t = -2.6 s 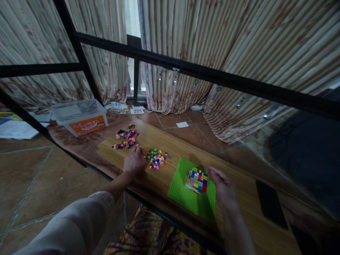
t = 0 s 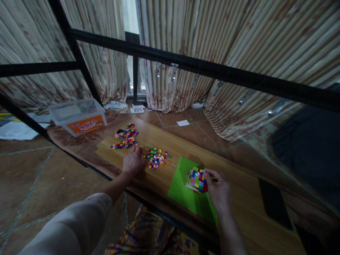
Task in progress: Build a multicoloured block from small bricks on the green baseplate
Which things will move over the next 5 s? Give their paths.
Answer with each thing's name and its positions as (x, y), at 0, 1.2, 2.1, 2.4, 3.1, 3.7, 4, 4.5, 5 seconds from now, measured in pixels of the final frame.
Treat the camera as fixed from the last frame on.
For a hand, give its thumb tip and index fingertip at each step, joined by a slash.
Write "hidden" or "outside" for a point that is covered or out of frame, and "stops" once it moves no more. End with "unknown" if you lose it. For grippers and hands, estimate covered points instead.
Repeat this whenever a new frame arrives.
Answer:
small orange brick: hidden hidden hidden hidden (162, 169) (163, 170) (164, 170) (211, 176) (205, 172)
right hand: (206, 173)/(204, 172) (204, 170)/(202, 171) (192, 180)/(189, 176) (167, 177)/(164, 175) (163, 168)/(163, 169) (165, 171)/(164, 170) (166, 172)/(163, 173) (213, 177)/(211, 176) (208, 174)/(204, 173)

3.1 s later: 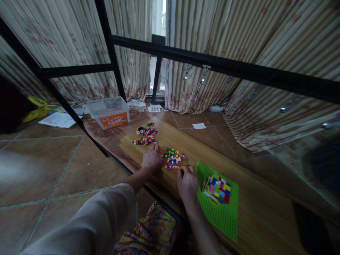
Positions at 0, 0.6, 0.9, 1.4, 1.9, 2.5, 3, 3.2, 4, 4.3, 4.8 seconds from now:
small orange brick: (179, 169) (180, 170) (182, 171) (235, 186) (227, 181) (227, 181) (228, 181) (225, 180) hidden hidden hidden
small salmon-orange brick: hidden hidden hidden (179, 169) (179, 169) (179, 169) (179, 169) (179, 169) (179, 169) (178, 170) (187, 197)
left hand: (159, 153)/(160, 150) (159, 153)/(160, 150) (159, 152)/(160, 150) (159, 151)/(159, 149) (159, 151)/(159, 148) (159, 151)/(159, 149) (159, 152)/(159, 148) (159, 151)/(159, 147) (159, 152)/(159, 150) (159, 152)/(159, 150) (172, 176)/(173, 175)
right hand: (180, 169)/(179, 170) (182, 172)/(181, 171) (184, 173)/(180, 174) (238, 188)/(234, 186) (230, 183)/(225, 181) (230, 182)/(225, 181) (229, 181)/(224, 181) (228, 182)/(224, 181) (186, 177)/(183, 173) (181, 171)/(178, 171) (190, 202)/(186, 199)

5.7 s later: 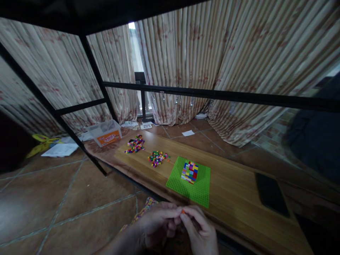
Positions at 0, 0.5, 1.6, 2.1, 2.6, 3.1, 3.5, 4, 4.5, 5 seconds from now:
small salmon-orange brick: (183, 211) (218, 209) (199, 166) (197, 165) (197, 165) hidden hidden hidden hidden hidden
small orange brick: hidden hidden (169, 157) (169, 157) (169, 157) (169, 157) (169, 157) (169, 157) (170, 159) (176, 160)
left hand: (183, 210)/(180, 219) (183, 208)/(179, 208) (168, 164)/(169, 160) (168, 164)/(169, 161) (168, 164)/(170, 161) (168, 165)/(170, 163) (168, 167)/(170, 163) (168, 174)/(170, 175) stops
right hand: (183, 217)/(179, 214) (220, 216)/(218, 210) (200, 166)/(200, 161) (199, 166)/(197, 159) (197, 164)/(196, 158) (203, 164)/(206, 159) (176, 178)/(175, 174) (172, 157)/(169, 155) (171, 159)/(169, 159) (176, 162)/(176, 159)

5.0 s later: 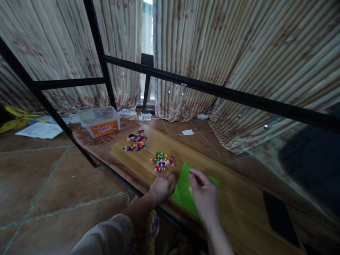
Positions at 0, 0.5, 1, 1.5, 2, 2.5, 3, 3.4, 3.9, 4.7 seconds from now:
small orange brick: (190, 171) (213, 179) (211, 177) (211, 178) (211, 179) hidden hidden hidden hidden hidden
right hand: (192, 175)/(189, 170) (215, 182)/(213, 179) (212, 180)/(210, 178) (213, 180)/(212, 179) (212, 179)/(211, 179) (219, 181)/(217, 180) (203, 188)/(200, 185) (171, 169)/(168, 167) (162, 157)/(162, 158) (172, 165)/(170, 166)

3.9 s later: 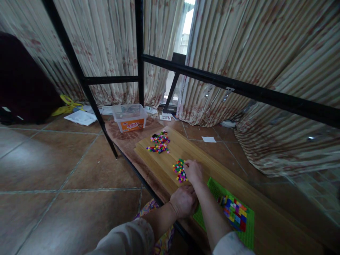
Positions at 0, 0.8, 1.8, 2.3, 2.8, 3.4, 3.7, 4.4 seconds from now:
small yellow brick: hidden hidden (189, 163) (191, 161) (228, 205) (248, 207) (240, 202) (240, 202)
left hand: (197, 202)/(197, 198) (197, 201)/(198, 198) (196, 201)/(198, 198) (195, 200)/(198, 197) (196, 196)/(196, 198) stops
right hand: (185, 164)/(184, 164) (196, 176)/(193, 176) (190, 165)/(190, 161) (194, 163)/(191, 159) (228, 207)/(225, 198) (253, 213)/(245, 205) (244, 207)/(239, 201) (250, 208)/(248, 199)

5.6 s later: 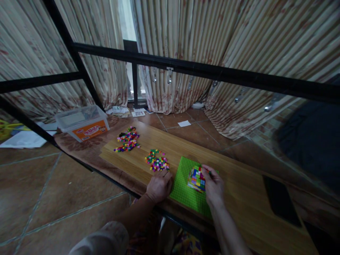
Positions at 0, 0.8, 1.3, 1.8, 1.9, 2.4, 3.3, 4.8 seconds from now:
small yellow brick: hidden hidden hidden hidden (165, 165) (185, 175) (203, 175) (212, 176)
left hand: (170, 179)/(171, 181) (170, 180)/(171, 181) (171, 181)/(171, 182) (173, 185)/(172, 182) (173, 186)/(172, 183) (172, 182)/(171, 184) stops
right hand: (203, 169)/(202, 165) (210, 170)/(205, 167) (211, 174)/(211, 168) (166, 165)/(164, 165) (166, 165)/(164, 166) (186, 177)/(185, 172) (206, 177)/(203, 175) (215, 179)/(213, 177)

